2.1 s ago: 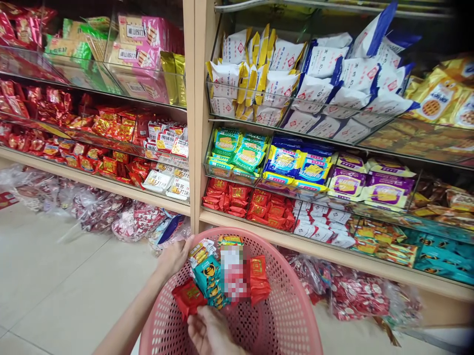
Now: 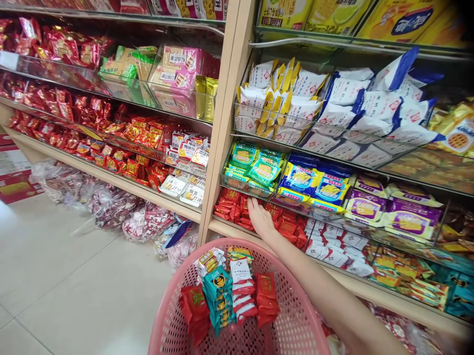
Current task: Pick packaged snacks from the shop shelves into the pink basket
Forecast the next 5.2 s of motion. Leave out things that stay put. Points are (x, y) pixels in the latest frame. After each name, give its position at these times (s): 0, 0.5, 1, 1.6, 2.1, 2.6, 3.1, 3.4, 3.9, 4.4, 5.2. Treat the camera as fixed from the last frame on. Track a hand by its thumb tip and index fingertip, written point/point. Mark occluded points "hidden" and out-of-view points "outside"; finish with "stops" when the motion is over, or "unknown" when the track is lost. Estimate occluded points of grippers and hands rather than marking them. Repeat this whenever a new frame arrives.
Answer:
pink plastic basket: (237, 312) (237, 312) (237, 309) (237, 303) (237, 305) (240, 319) (240, 319) (239, 319) (239, 320) (239, 320) (240, 325)
red snack packet with gold print: hidden hidden hidden hidden (252, 206) (198, 320) (192, 306) (191, 306) (196, 306) (196, 303) (195, 299)
right hand: (256, 211)/(249, 200) (257, 208)/(252, 200) (259, 210)/(253, 206) (257, 211)/(252, 205) (254, 215)/(250, 212) (198, 318)/(202, 322) (195, 306)/(197, 312) (194, 310)/(198, 316) (202, 316)/(206, 326) (200, 312)/(201, 316) (203, 315)/(202, 316)

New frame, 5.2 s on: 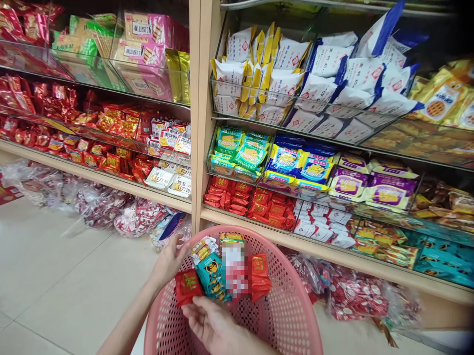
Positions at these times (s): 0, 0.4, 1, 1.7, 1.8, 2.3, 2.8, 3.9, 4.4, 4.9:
pink plastic basket: (233, 304) (229, 299) (230, 294) (231, 299) (232, 301) (233, 305) (233, 304) (231, 295) (231, 289) (232, 288)
red snack packet with gold print: hidden hidden (271, 214) (266, 215) (250, 222) (191, 276) (186, 281) stops
right hand: (197, 299)/(196, 300) (250, 258)/(248, 254) (259, 219)/(259, 214) (262, 216)/(262, 213) (249, 224)/(249, 221) (195, 276)/(196, 264) (192, 282)/(190, 263) (263, 214)/(258, 205) (262, 202)/(263, 192) (261, 202)/(262, 193)

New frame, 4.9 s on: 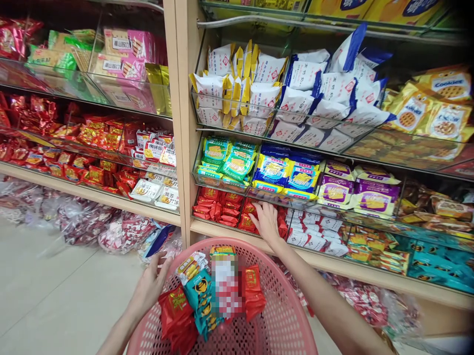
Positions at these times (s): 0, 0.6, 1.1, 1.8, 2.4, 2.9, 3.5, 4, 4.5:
right hand: (252, 213)/(253, 203) (274, 224)/(274, 213) (210, 209)/(208, 202) (208, 199)/(203, 190) (259, 218)/(259, 208) (257, 208)/(260, 202) (258, 212)/(257, 206) (236, 215)/(234, 208) (231, 204)/(232, 197)

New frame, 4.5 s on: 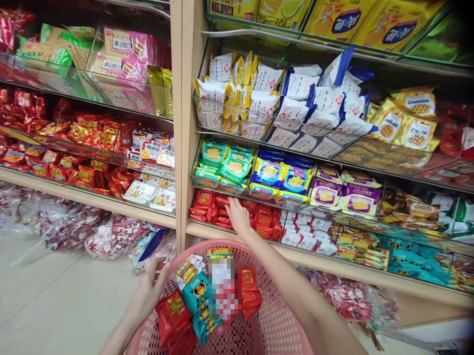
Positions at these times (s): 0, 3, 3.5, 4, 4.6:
pink plastic basket: (218, 314) (228, 260) (223, 266) (219, 266) (223, 273)
left hand: (170, 264)/(169, 262) (203, 236)/(188, 245) (199, 238)/(189, 251) (192, 240)/(182, 253) (195, 240)/(186, 253)

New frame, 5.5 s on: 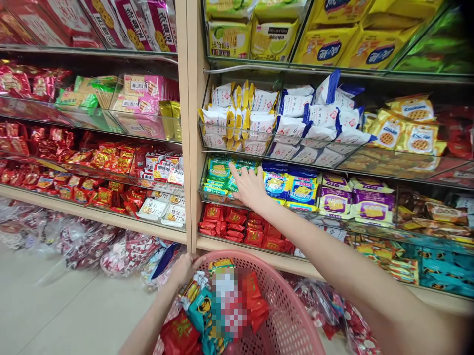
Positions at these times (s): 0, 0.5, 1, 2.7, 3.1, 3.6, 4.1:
pink plastic basket: (238, 318) (238, 326) hidden (238, 302) (239, 296) (238, 296) (239, 307)
red snack packet with gold print: (180, 332) (180, 334) hidden (180, 324) (182, 317) (181, 318) (181, 330)
green cracker packet: (240, 178) (240, 178) (229, 277) hidden hidden hidden hidden
right hand: (234, 192)/(231, 163) (234, 188)/(232, 160) (235, 288)/(214, 253) (212, 323)/(197, 301) (238, 186)/(232, 169) (238, 184)/(233, 160) (237, 185)/(232, 160)

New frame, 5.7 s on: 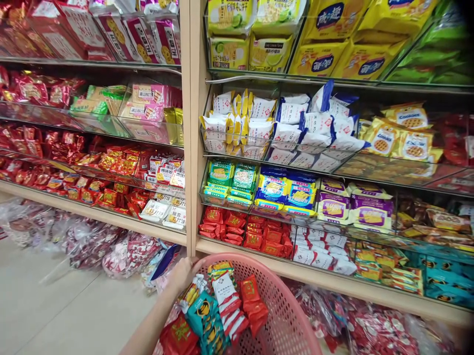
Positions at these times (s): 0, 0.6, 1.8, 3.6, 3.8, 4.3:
pink plastic basket: (237, 318) hidden (236, 305) (240, 315) (240, 313) (238, 311)
right hand: (215, 327)/(194, 318) (201, 267)/(188, 256) (222, 174)/(213, 166) unknown

